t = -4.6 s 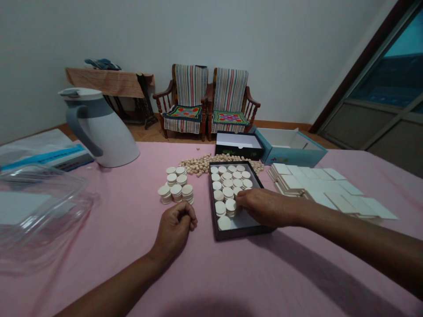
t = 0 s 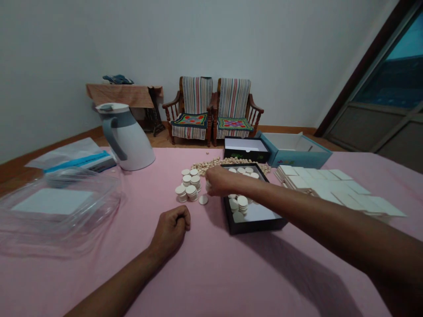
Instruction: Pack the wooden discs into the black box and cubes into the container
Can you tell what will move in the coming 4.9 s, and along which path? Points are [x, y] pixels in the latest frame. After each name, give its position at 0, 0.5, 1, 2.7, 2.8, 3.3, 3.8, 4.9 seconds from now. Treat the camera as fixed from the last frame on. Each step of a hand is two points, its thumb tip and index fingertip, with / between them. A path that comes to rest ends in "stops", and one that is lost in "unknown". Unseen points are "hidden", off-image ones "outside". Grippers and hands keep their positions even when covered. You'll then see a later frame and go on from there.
stack of wooden discs: [209, 187] [206, 190] [204, 193] [254, 206] [258, 207] [256, 208] [253, 202] [254, 203]

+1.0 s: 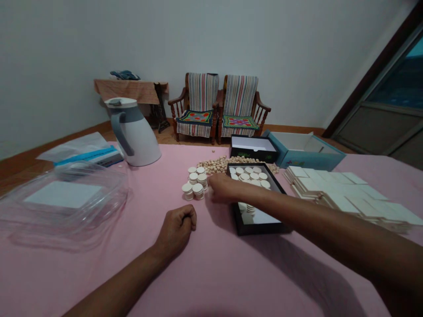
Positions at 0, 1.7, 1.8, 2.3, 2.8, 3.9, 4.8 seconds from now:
stack of wooden discs: [211, 192] [262, 208] [266, 209] [265, 210] [262, 203] stops
right hand: [217, 196]/[213, 191] [270, 215]/[265, 205] [275, 212]/[270, 206] [291, 220]/[278, 234] [283, 218]/[268, 225] [274, 200]/[269, 199] [279, 186]/[276, 186]

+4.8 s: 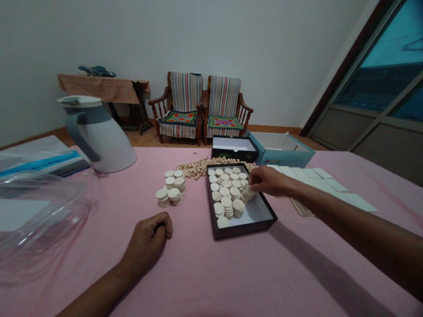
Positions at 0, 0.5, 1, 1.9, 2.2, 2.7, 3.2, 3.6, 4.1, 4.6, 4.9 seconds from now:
right hand: [255, 187]/[252, 187] [255, 183]/[250, 184] [259, 192]/[255, 195] [256, 194]/[250, 190] [254, 191]/[248, 185] [250, 185]/[247, 185] [249, 186]/[246, 186] [253, 186]/[248, 183] [247, 188]/[244, 181] [256, 179]/[249, 182] [251, 181]/[248, 186]

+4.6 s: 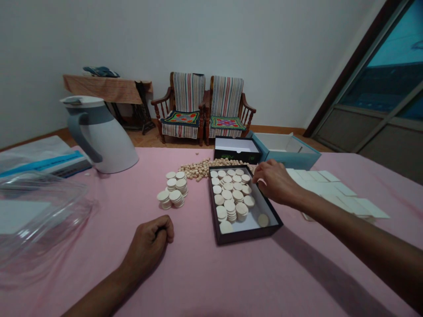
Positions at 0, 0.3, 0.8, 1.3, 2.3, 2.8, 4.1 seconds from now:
single wooden disc: hidden hidden hidden [260, 206] [255, 187] [247, 186] [247, 179]
right hand: [260, 182]/[253, 185] [256, 184]/[252, 189] [254, 182]/[253, 188] [262, 198]/[260, 198] [256, 186]/[258, 187] [253, 182]/[247, 182] [250, 180]/[247, 177]

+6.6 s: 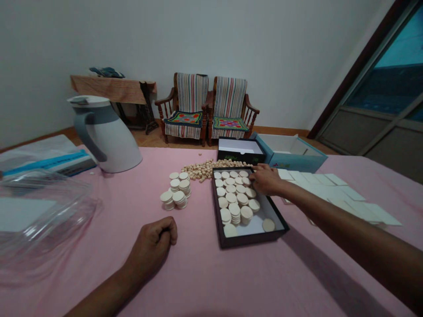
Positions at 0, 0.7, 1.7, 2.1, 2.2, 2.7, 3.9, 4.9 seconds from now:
left hand: [166, 239]/[171, 244] [166, 238]/[171, 244] [166, 238]/[170, 245] [164, 237]/[171, 244] [165, 236]/[173, 241] [237, 190]/[241, 189] [250, 184]/[251, 179] [255, 183]/[251, 187]
right hand: [256, 184]/[250, 184] [256, 188]/[251, 185] [261, 189]/[254, 188] [259, 185]/[253, 186] [261, 185]/[254, 188] [266, 169]/[262, 169] [267, 179]/[266, 186] [266, 180]/[265, 187]

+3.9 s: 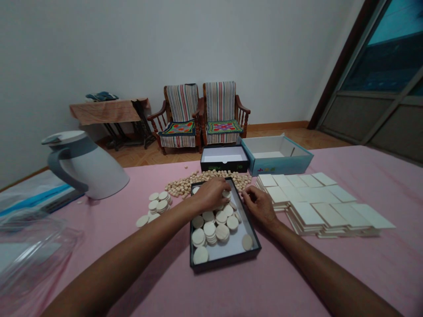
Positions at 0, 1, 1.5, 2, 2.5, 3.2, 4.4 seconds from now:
left hand: [227, 199]/[229, 193] [233, 197]/[230, 201] [230, 196]/[227, 202] [234, 198]/[228, 200] [235, 205]/[231, 201] [233, 199]/[231, 198] [185, 269]/[192, 254]
right hand: [243, 193]/[245, 199] [244, 193]/[244, 200] [243, 194]/[244, 200] [243, 194]/[245, 201] [242, 194]/[243, 200] [243, 194]/[244, 201] [229, 215]/[229, 208]

